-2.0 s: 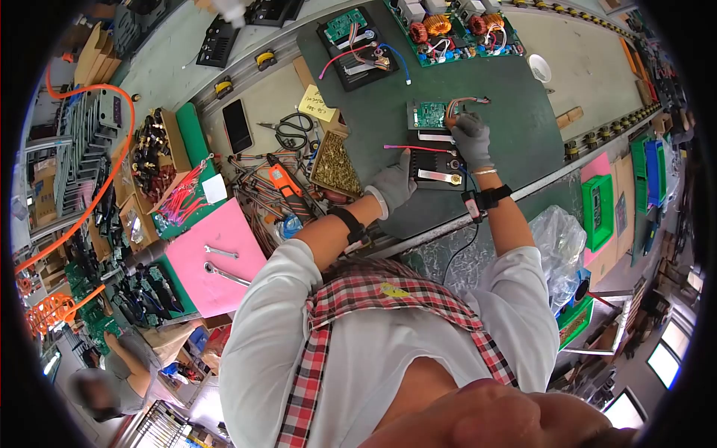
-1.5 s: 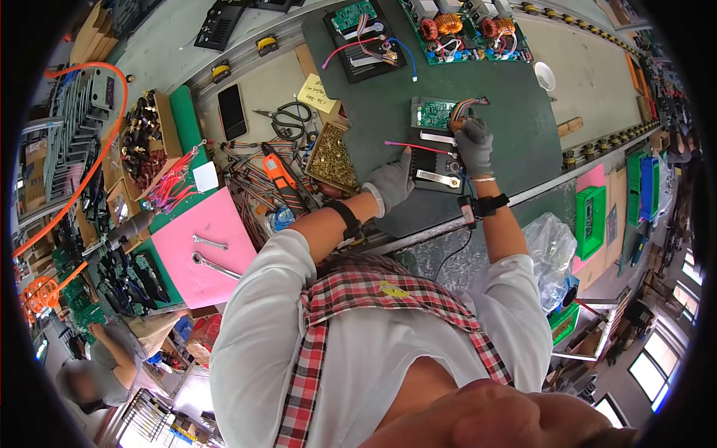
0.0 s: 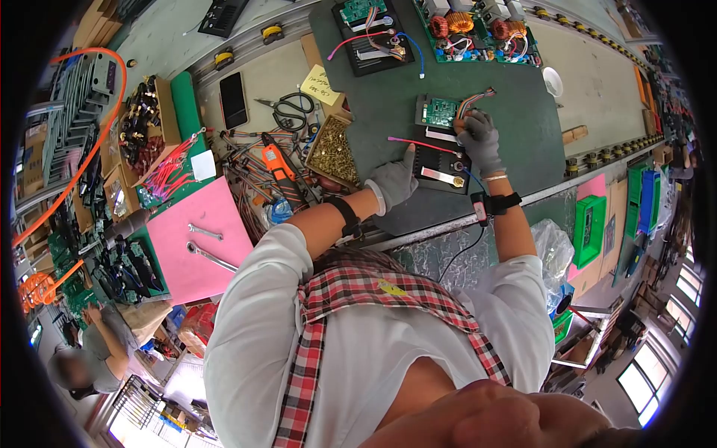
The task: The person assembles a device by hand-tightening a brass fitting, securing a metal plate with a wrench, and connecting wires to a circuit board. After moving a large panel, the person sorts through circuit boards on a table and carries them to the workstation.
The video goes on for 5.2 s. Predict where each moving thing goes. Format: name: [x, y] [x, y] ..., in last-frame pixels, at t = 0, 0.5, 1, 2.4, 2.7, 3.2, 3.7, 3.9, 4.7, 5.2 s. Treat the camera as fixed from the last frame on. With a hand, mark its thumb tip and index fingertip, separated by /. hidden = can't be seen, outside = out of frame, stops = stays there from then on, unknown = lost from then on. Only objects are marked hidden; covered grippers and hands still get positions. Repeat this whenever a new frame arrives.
black heatsink module with green board and wires: [441, 143] [442, 144] [443, 142] [295, 55] [332, 34] [323, 37] [344, 26] [345, 27] [391, 24] [391, 24]
black heatsink module with green board and wires: [373, 34] [373, 34] [373, 34] [377, 26] [400, 18] [402, 19] [402, 20] [420, 20] stops
large dark green pallet panel: [457, 112] [457, 112] [457, 112] [457, 112] [457, 112] [457, 112] [457, 112] [457, 112] [490, 110] [602, 113]
left hand: [413, 180]/[405, 144] [412, 178]/[405, 143] [411, 172]/[401, 142] [285, 87]/[278, 79] [315, 61]/[310, 53] [305, 64]/[299, 55] [329, 51]/[323, 44] [330, 58]/[318, 48] [289, 154]/[288, 145] [348, 175]/[348, 162]
right hand: [463, 130]/[466, 125] [456, 124]/[470, 112] [460, 121]/[471, 108] [401, 55]/[406, 52] [421, 52]/[428, 47] [423, 52]/[428, 53] [421, 53]/[425, 54] [424, 58]/[428, 59] [401, 182]/[400, 164] [546, 140]/[549, 131]

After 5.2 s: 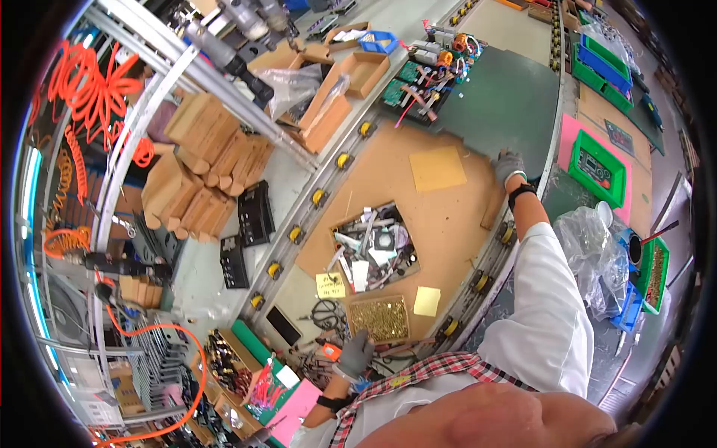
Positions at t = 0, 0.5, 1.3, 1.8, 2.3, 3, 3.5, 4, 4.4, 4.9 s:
large dark green pallet panel: [493, 103] [558, 51] hidden hidden hidden hidden hidden hidden hidden hidden
large dark green pallet panel: hidden hidden [638, 331] [638, 331] [638, 334] [639, 346] hidden [643, 390] [642, 386] hidden
left hand: [372, 340]/[368, 331] [391, 373]/[388, 360] [535, 432]/[544, 420] [614, 389]/[617, 384] [618, 381]/[620, 377] [617, 381]/[620, 376] [633, 392]/[629, 393] unknown
right hand: [495, 171]/[491, 161] [465, 291]/[457, 272] [595, 423]/[597, 415] [598, 389]/[597, 387] [606, 366]/[605, 363] [608, 386]/[603, 385] [623, 418]/[621, 412] [578, 423]/[570, 422] [573, 423]/[565, 417] unknown

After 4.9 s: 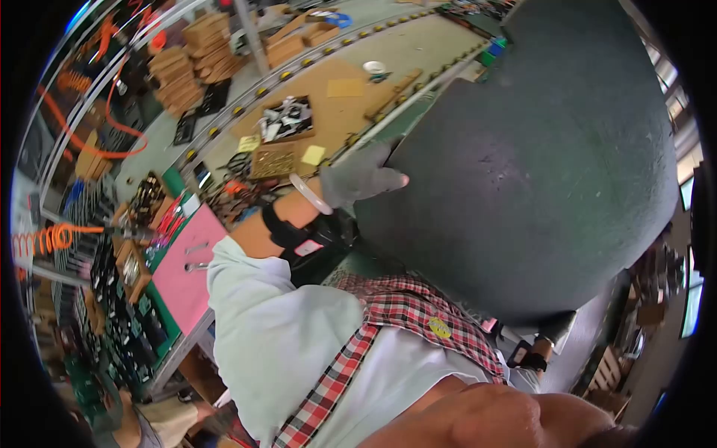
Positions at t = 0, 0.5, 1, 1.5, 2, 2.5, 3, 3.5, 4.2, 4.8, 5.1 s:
large dark green pallet panel: [538, 174] [313, 117] [272, 116] [287, 97] [249, 123] [249, 123] hidden hidden hidden hidden hidden
left hand: [407, 179]/[419, 147] [241, 205]/[250, 207] [230, 180]/[232, 189] [270, 173]/[264, 171] [248, 201]/[239, 192] [258, 381]/[253, 379] outside outside outside unknown
right hand: [575, 309]/[568, 295] [489, 84]/[488, 79] [372, 80]/[372, 81] [345, 100]/[345, 94] [316, 151]/[305, 129] [207, 309]/[202, 309] [214, 422]/[215, 423] outside outside unknown

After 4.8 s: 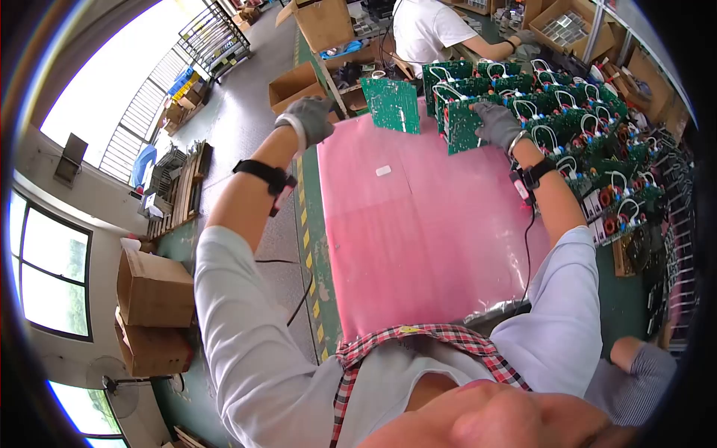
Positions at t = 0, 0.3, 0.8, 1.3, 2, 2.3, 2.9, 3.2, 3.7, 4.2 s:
green circuit board with components: [391, 105] [396, 110] [401, 123] [418, 126] [391, 100] [404, 96] [406, 97] [389, 99] [347, 175] [335, 255]
green circuit board with coils and white wires: [466, 125] [465, 120] [462, 123] [472, 133] [467, 129] [463, 131] [458, 132] [462, 132] [471, 133] [461, 170]
left hand: [330, 128]/[327, 107] [381, 92]/[386, 78] [377, 107]/[382, 106] [399, 117]/[402, 114] [388, 84]/[388, 79] [395, 79]/[391, 76] [387, 75]/[391, 69] [379, 74]/[377, 75] [336, 147]/[335, 147] [318, 244]/[318, 239]
right hand: [479, 130]/[474, 110] [477, 109]/[466, 95] [469, 119]/[464, 108] [466, 123]/[469, 112] [466, 124]/[466, 110] [466, 125]/[468, 107] [466, 123]/[465, 111] [468, 124]/[467, 111] [468, 130]/[463, 112] [458, 163]/[451, 146]

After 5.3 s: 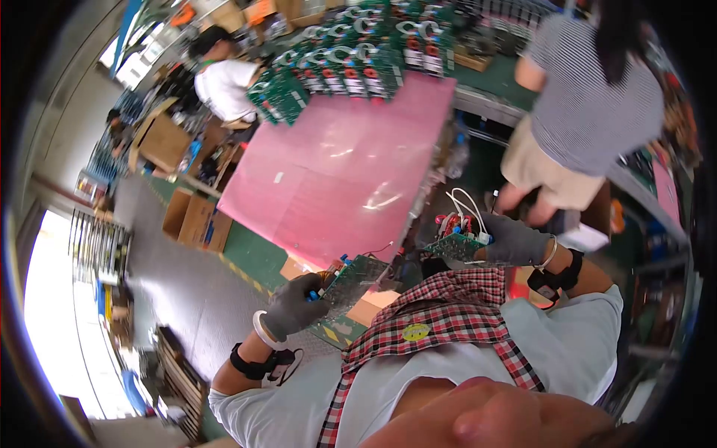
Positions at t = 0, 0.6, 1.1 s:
green circuit board with components: [350, 286] [552, 343] [660, 309]
green circuit board with coils and white wires: [459, 242] [578, 399] [615, 400]
left hand: [328, 310]/[323, 290] [551, 349]/[549, 329] [664, 306]/[661, 295]
right hand: [475, 261]/[468, 229] [583, 400]/[587, 390] [621, 401]/[619, 397]

